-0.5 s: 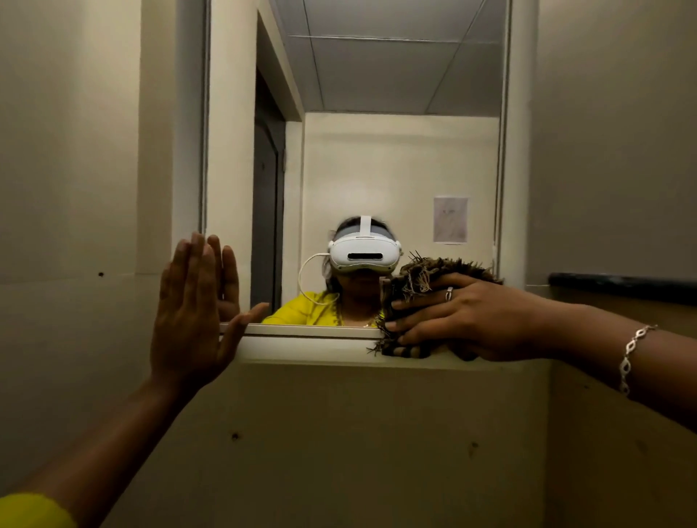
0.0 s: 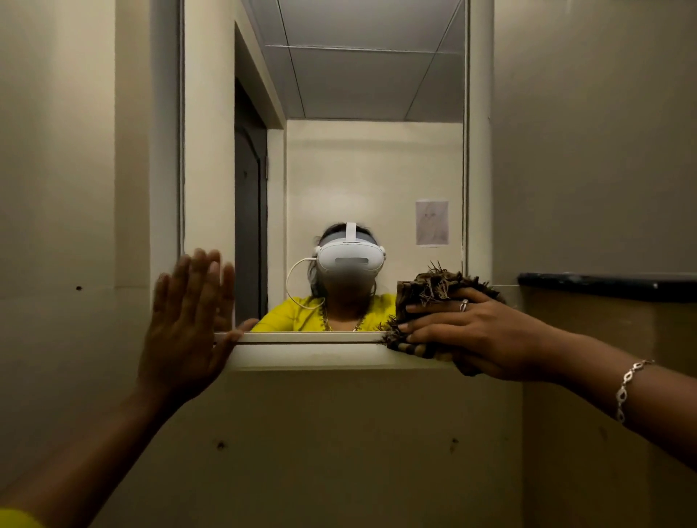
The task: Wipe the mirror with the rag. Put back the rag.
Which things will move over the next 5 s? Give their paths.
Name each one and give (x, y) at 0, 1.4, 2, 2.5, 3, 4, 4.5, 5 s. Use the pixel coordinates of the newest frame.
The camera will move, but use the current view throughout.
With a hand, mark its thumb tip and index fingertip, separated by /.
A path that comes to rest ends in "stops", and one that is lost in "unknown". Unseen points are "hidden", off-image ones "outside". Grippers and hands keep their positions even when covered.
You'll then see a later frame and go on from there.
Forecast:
dark checkered rag: (438, 308) (513, 309) (474, 381) (402, 369) (459, 339) (658, 218) outside outside
left hand: (245, 317)/(219, 259) (378, 397)/(385, 326) (412, 386)/(397, 298) (417, 290)/(393, 301) (426, 280)/(408, 293) (627, 200)/(636, 199) (670, 254)/(656, 251) (691, 261)/(673, 266)
right hand: (443, 346)/(406, 330) (501, 338)/(478, 309) (470, 337)/(447, 328) (425, 346)/(412, 324) (509, 291)/(490, 289) outside/(693, 187) outside outside

